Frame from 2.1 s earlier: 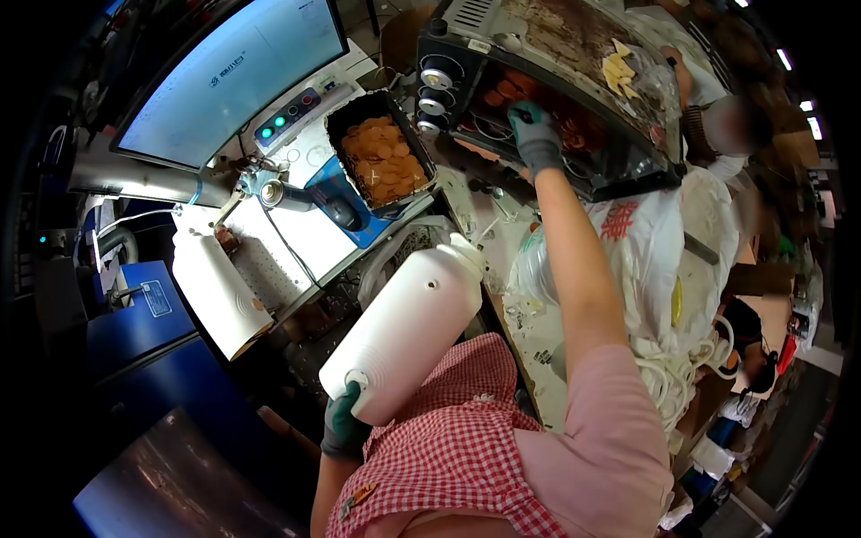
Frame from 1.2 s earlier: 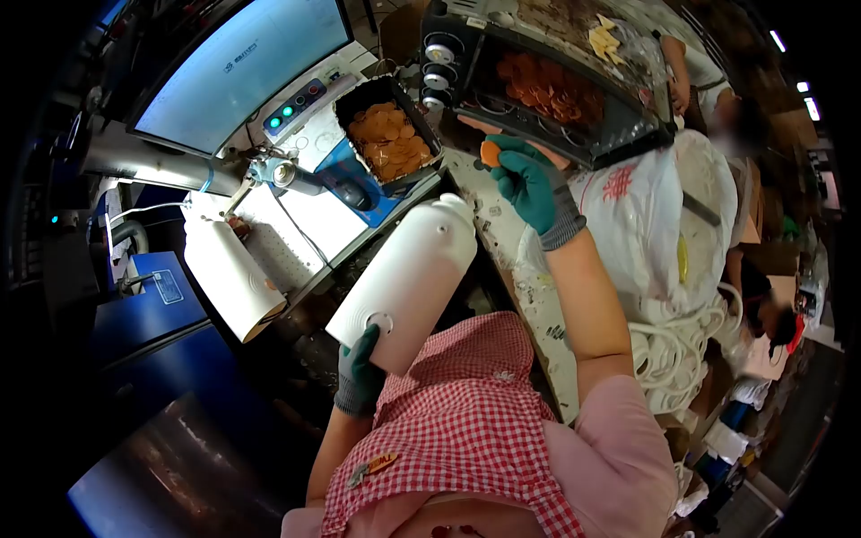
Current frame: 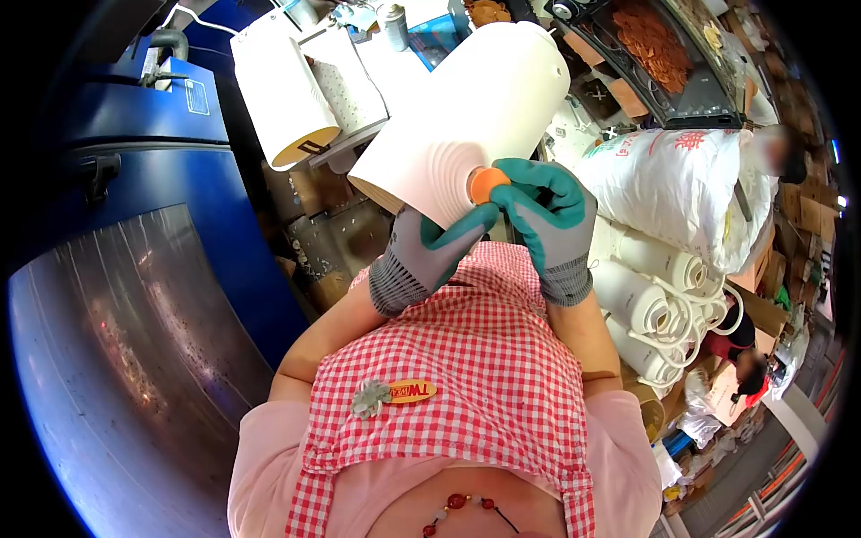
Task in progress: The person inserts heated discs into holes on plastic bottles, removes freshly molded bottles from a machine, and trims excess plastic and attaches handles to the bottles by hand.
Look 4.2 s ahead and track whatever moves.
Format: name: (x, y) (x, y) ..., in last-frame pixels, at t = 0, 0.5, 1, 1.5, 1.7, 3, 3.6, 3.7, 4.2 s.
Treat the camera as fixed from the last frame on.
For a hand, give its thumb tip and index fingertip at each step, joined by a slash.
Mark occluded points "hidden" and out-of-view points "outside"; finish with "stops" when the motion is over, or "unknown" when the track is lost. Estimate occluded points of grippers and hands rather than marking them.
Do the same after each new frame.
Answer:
white plastic bottle: (464, 118) (469, 150) (490, 209) (480, 224) (497, 234) (591, 218) (555, 231) (556, 238) (561, 224)
orange disc: (488, 186) (489, 210) (487, 242) (470, 248) (450, 248) (544, 263) (506, 281) (509, 283) (487, 263)
yellow-handled knife: hidden hidden hidden hidden hidden (624, 286) (564, 299) (568, 304) (737, 223)
left hand: (481, 228)/(466, 187) (480, 243)/(472, 205) (469, 270)/(471, 249) (455, 248)/(459, 246) (439, 256)/(450, 246) (533, 273)/(527, 260) (501, 293)/(490, 264) (510, 295)/(499, 269) (487, 274)/(485, 260)
right hand: (504, 195)/(511, 172) (504, 217)/(508, 205) (504, 256)/(498, 233) (479, 261)/(497, 232) (453, 259)/(471, 230) (621, 296)/(626, 259) (573, 320)/(566, 289) (575, 326)/(568, 296) (740, 218)/(750, 210)

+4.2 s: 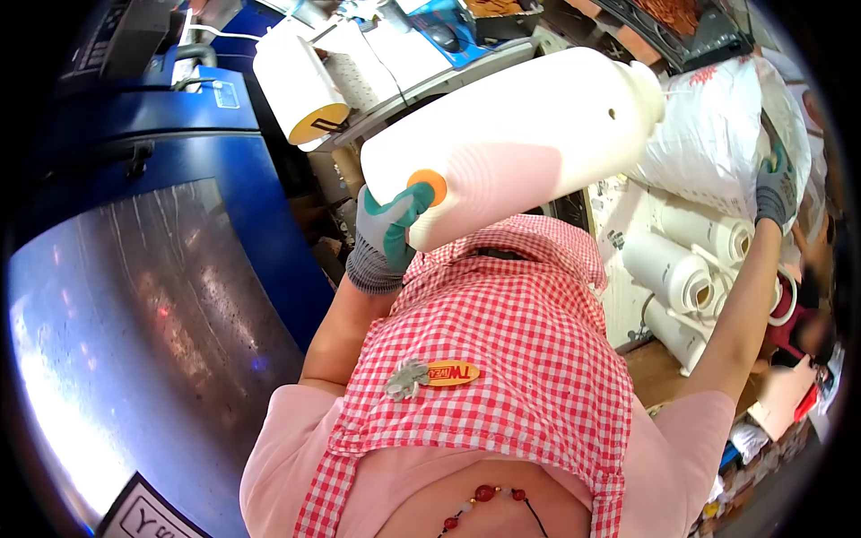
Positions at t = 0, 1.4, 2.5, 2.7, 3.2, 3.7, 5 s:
white plastic bottle: (509, 141) (422, 111) (374, 225) (384, 232) (379, 223) (383, 225) (296, 83)
white plastic bottle: (299, 87) (299, 87) (303, 69) (296, 74) (311, 77) (307, 76) (359, 184)
orange disc: (426, 187) (452, 161) (404, 237) (399, 245) (391, 224) (396, 229) hidden
left hand: (423, 196)/(428, 186) (403, 178)/(427, 158) (337, 271)/(338, 265) (345, 280)/(347, 277) (342, 269)/(352, 270) (345, 273)/(354, 274) (223, 166)/(272, 112)
right hand: (774, 157)/(785, 148) (468, 202)/(486, 105) (324, 83)/(323, 55) (329, 93)/(321, 60) (354, 98)/(342, 74) (352, 96)/(336, 73) (332, 156)/(318, 119)

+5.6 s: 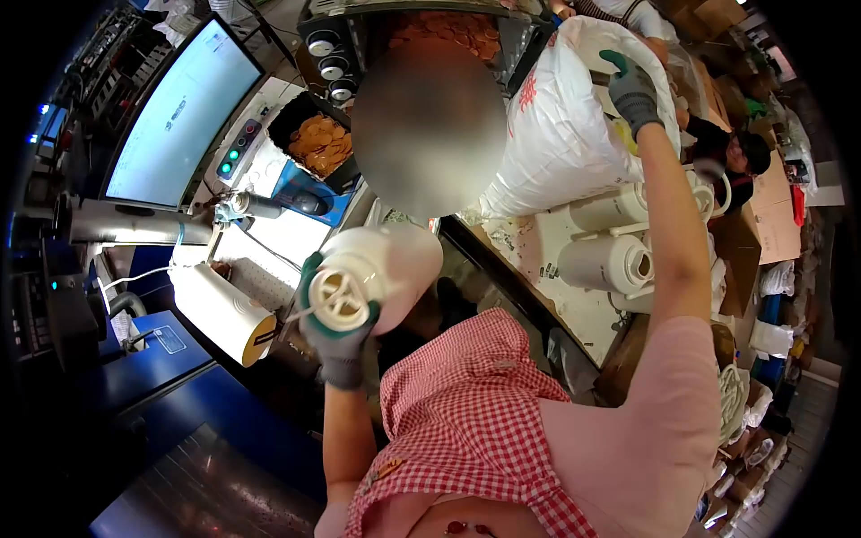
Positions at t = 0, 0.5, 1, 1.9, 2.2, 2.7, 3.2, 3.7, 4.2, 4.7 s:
white plastic bottle: (373, 276) (461, 159) (460, 148) (460, 143) (462, 132) (446, 230) (472, 242) (436, 325) (471, 366) (583, 410)
dark flat metal bar: (605, 81) (654, 66) (572, 82) (597, 34) (614, 57) (617, 84) stops
left hand: (378, 302)/(317, 264) (473, 173)/(447, 138) (473, 152)/(448, 120) (474, 151)/(447, 119) (475, 152)/(446, 113) (451, 212)/(424, 169) (487, 227)/(477, 184) (443, 307)/(432, 289) (446, 321)/(461, 300) (587, 369)/(592, 359)
right hand: (610, 65)/(604, 51) (649, 69)/(652, 52) (679, 80)/(658, 69) (595, 21)/(590, 22) (596, 49)/(606, 50) (645, 126)/(642, 122) (484, 208)/(486, 188) (444, 318)/(441, 280) (450, 346)/(462, 329) (597, 400)/(602, 389)

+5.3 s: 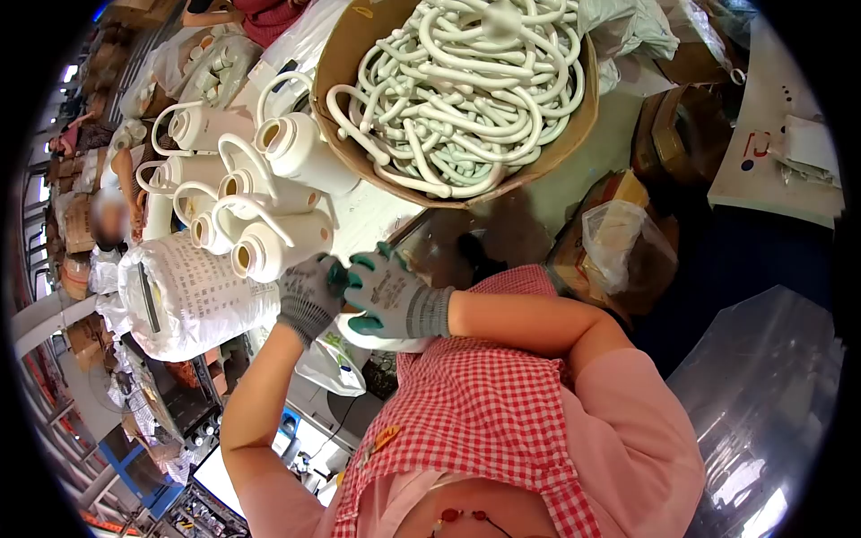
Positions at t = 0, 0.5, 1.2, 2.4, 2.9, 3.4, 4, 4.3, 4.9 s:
white plastic bottle: (377, 323) (457, 287) (458, 252) (271, 490) (285, 477) (283, 472) (281, 463) (305, 313) (295, 222)
white curved plastic handle: hidden hidden outside (201, 434) (206, 453) (200, 448) (201, 463) (234, 290) (224, 201)
left hand: (338, 287)/(337, 273) (465, 131)/(467, 120) (374, 65)/(368, 68) (247, 459)/(254, 459) (267, 514)/(267, 500) (259, 511)/(261, 496) (254, 496)/(262, 481) (266, 367)/(254, 360) (277, 462)/(270, 471)
right hand: (359, 326)/(354, 295) (485, 281)/(506, 222) (539, 241)/(556, 170) (288, 525)/(244, 517) (246, 445)/(239, 439) (243, 438)/(240, 435) (247, 460)/(219, 443) (288, 290)/(284, 278) (275, 191)/(279, 176)

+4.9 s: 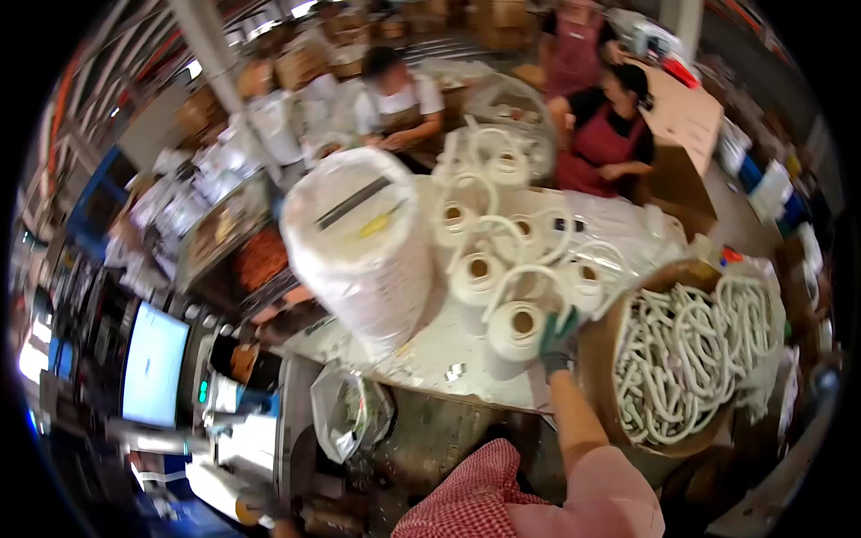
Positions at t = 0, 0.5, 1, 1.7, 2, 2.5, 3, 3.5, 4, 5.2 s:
white plastic bottle: (517, 336) (490, 354) stops
white plastic bottle: hidden hidden hidden hidden hidden hidden outside (149, 451) (192, 475) (256, 427)
left hand: (267, 448)/(243, 440) (119, 535)/(120, 532) outside unknown
right hand: (556, 314)/(564, 307) (378, 450)/(376, 440) outside unknown

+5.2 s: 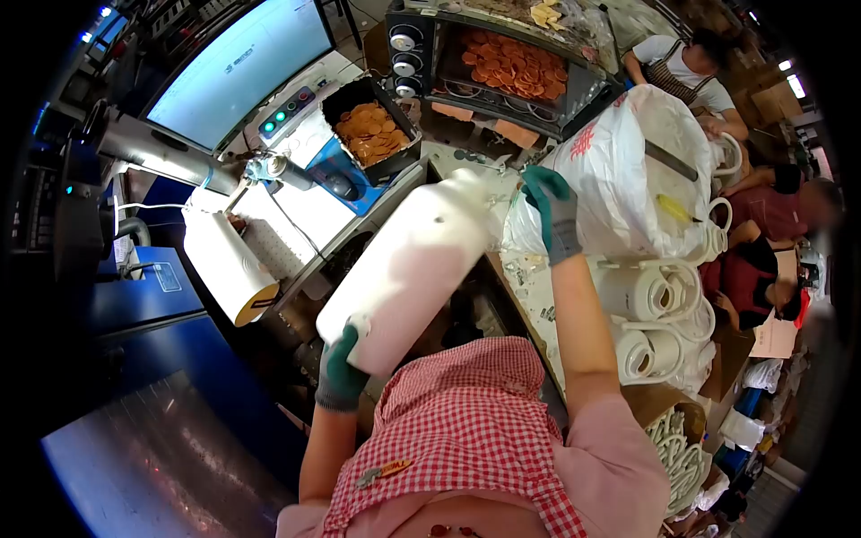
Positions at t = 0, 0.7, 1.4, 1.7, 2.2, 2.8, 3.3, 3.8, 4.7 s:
white plastic bottle: (406, 273) (431, 279) (413, 261) (378, 291) (347, 318) (365, 317) (404, 361) (388, 369) (470, 280)
orange disc: hidden hidden (479, 151) (433, 263) (375, 339) (387, 363) (408, 384) (391, 390) (435, 340)
left hand: (347, 324)/(361, 304) (407, 325)/(405, 312) (391, 293)/(392, 279) (364, 328)/(367, 313) (359, 373)/(355, 349) (385, 385)/(375, 359) (395, 384)/(404, 379) (378, 391)/(385, 380) (428, 342)/(428, 323)
right hand: (528, 179)/(531, 169) (486, 63)/(487, 59) (496, 151)/(483, 139) (447, 254)/(445, 259) (381, 344)/(381, 321) (404, 366)/(397, 358) (423, 397)/(406, 371) (398, 398)/(393, 381) (668, 193)/(690, 192)

